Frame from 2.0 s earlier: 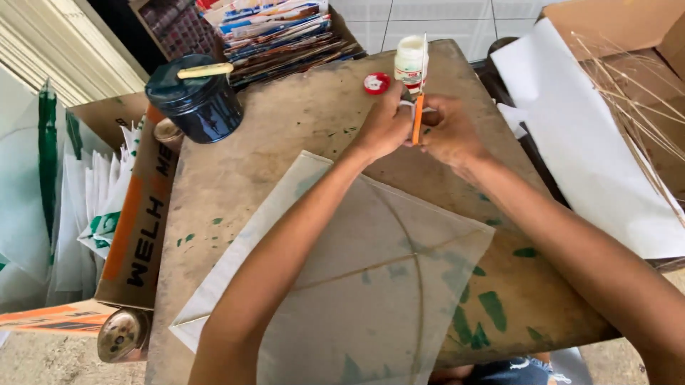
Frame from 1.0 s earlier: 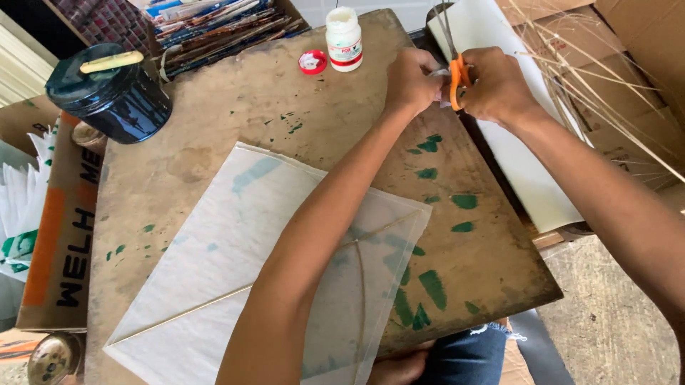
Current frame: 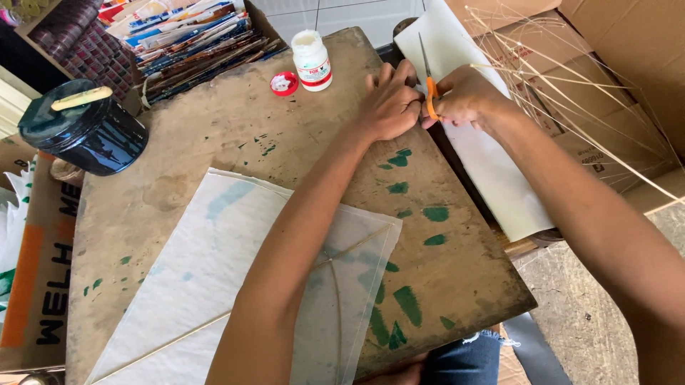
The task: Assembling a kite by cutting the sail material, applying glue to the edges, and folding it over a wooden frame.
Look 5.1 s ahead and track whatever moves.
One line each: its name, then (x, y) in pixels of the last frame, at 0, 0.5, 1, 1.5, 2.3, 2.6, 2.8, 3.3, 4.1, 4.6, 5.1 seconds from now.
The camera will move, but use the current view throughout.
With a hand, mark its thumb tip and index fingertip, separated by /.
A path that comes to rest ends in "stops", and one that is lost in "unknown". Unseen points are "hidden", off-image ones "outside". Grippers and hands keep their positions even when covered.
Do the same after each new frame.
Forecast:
orange-handled scissors: (429, 81) (412, 87) (380, 81) (350, 76) (343, 75) stops
translucent white kite with wooden frame: (262, 294) (262, 294) (262, 294) (262, 294) (262, 294) (266, 293) (265, 292) (265, 291) (247, 252) (286, 233) (289, 238)
left hand: (415, 101)/(414, 114) (414, 69)/(405, 80) (362, 69)/(358, 91) (357, 94)/(354, 98) (313, 199)/(324, 184) (298, 207)/(306, 199) (290, 215)/(295, 200) (281, 203)/(283, 200) (224, 157)/(227, 156) (242, 148)/(245, 146) (311, 105)/(312, 105)
right hand: (424, 116)/(426, 114) (406, 94)/(415, 96) (366, 81)/(373, 85) (358, 86)/(361, 79) (338, 149)/(337, 149) (314, 168)/(311, 165) (315, 163)/(313, 159) (316, 164)/(312, 151) (317, 118)/(303, 105) (332, 105)/(321, 87) (342, 100)/(329, 86)

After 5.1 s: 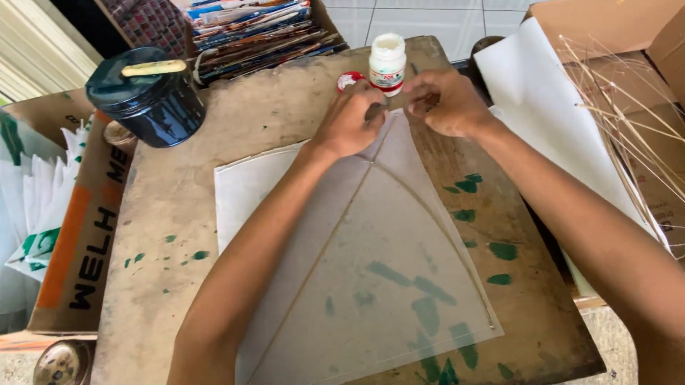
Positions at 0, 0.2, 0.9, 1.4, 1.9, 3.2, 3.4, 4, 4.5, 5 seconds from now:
left hand: (381, 112)/(381, 112) (399, 110)/(392, 112) (401, 106)/(390, 111) (406, 107)/(399, 107) (406, 102)/(404, 100) (384, 135)/(398, 132) (383, 137)/(399, 129) (388, 109)/(384, 98) (398, 91)/(383, 55) (386, 89)/(379, 47)
right hand: (414, 112)/(403, 95) (414, 113)/(402, 95) (431, 116)/(420, 96) (411, 126)/(413, 107) (408, 133)/(412, 104) (417, 113)/(408, 98) (417, 111)/(405, 99) (423, 102)/(415, 80) (403, 83)/(412, 42) (388, 88)/(389, 61)

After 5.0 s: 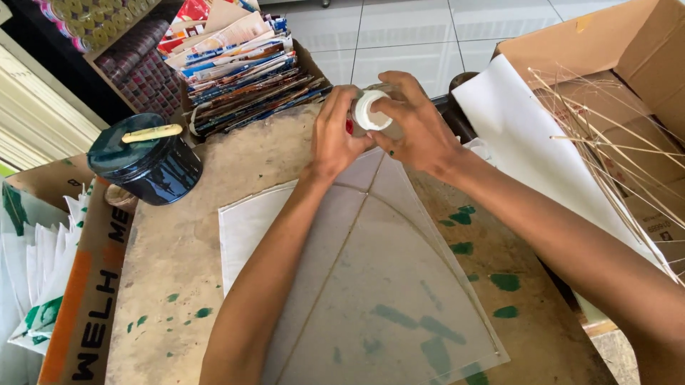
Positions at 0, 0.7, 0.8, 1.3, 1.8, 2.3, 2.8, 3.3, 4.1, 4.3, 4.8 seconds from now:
left hand: (373, 130)/(362, 96) (367, 132)/(369, 100) (366, 133)/(368, 100) (368, 136)/(372, 102) (368, 135)/(374, 104) (370, 136)/(374, 104) (370, 138)/(372, 103) (372, 140)/(372, 103) (381, 131)/(364, 95) (378, 135)/(358, 95) (365, 145)/(371, 135)
right hand: (374, 131)/(372, 108) (373, 136)/(381, 126) (374, 136)/(384, 125) (372, 137)/(388, 130) (372, 142)/(389, 133) (372, 143)/(389, 134) (372, 144)/(387, 130) (374, 153)/(385, 136) (396, 128)/(396, 97) (395, 123)/(401, 101) (422, 158)/(410, 144)

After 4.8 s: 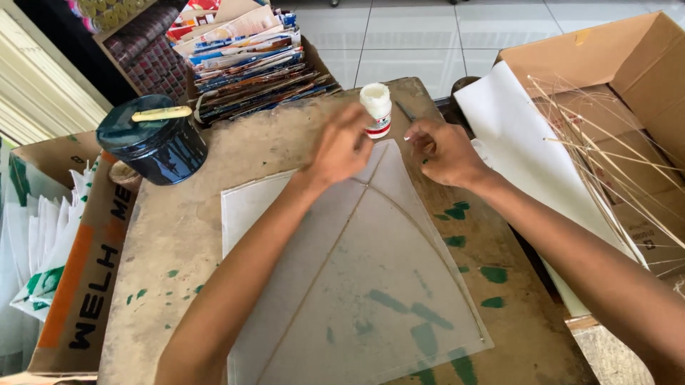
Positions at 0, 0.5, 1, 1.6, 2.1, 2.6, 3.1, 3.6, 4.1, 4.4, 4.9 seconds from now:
left hand: (367, 138)/(374, 128) (391, 165)/(375, 163) (386, 162)/(379, 171) (387, 161)/(379, 171) (393, 163)/(385, 155) (387, 163)/(389, 151) (390, 161)/(393, 150) (390, 158)/(395, 152) (382, 157)/(395, 149) (380, 153)/(395, 147) (377, 152)/(394, 151)

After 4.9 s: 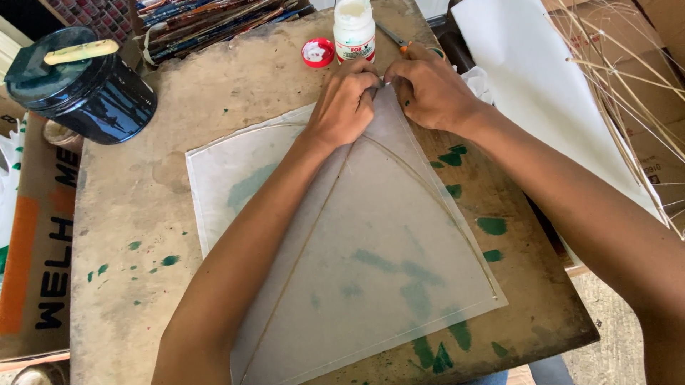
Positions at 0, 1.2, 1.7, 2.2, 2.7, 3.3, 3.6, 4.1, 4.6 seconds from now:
left hand: (360, 92)/(380, 89) (382, 105)/(376, 98) (388, 105)/(379, 95) (396, 106)/(380, 88) (395, 108)/(377, 95) (395, 108)/(379, 93) (390, 102)/(372, 100) (383, 99)/(371, 98) (370, 99)/(370, 92)
right hand: (413, 92)/(388, 82) (429, 120)/(399, 107) (436, 136)/(405, 122) (445, 155)/(411, 139) (456, 165)/(423, 155) (462, 180)/(427, 164) (464, 181)/(427, 169) (502, 197)/(445, 181) (457, 117)/(426, 98)

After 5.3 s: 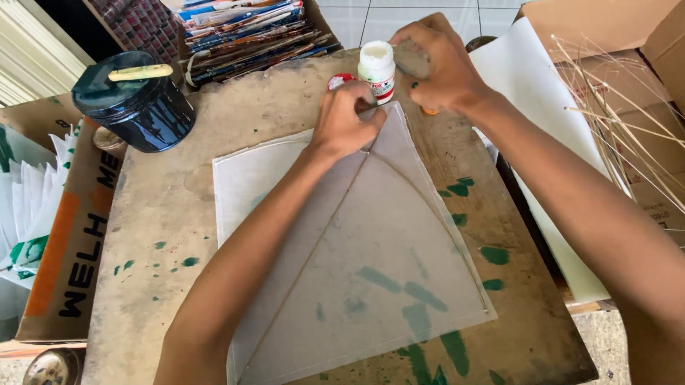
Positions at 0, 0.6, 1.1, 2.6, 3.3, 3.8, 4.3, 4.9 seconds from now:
translucent white kite with wooden frame: (337, 237) (337, 237) (337, 237) (337, 237) (337, 237) (331, 235) (324, 229) (326, 219)
white glue jar: (377, 72) (375, 55) (379, 60) (380, 65) (379, 63) (386, 83) stops
left hand: (376, 112)/(361, 115) (379, 80)/(363, 42) (375, 78)/(373, 45) (372, 92)/(373, 53) (398, 87)/(361, 39) (418, 203)/(421, 197) (409, 178)/(409, 181) (405, 180)/(419, 171)
right hand: (425, 92)/(394, 46) (381, 80)/(381, 43) (384, 87)/(383, 71) (381, 97)/(384, 66) (430, 122)/(419, 107) (458, 185)/(439, 170) (460, 189)/(442, 176) (460, 174)/(435, 170)

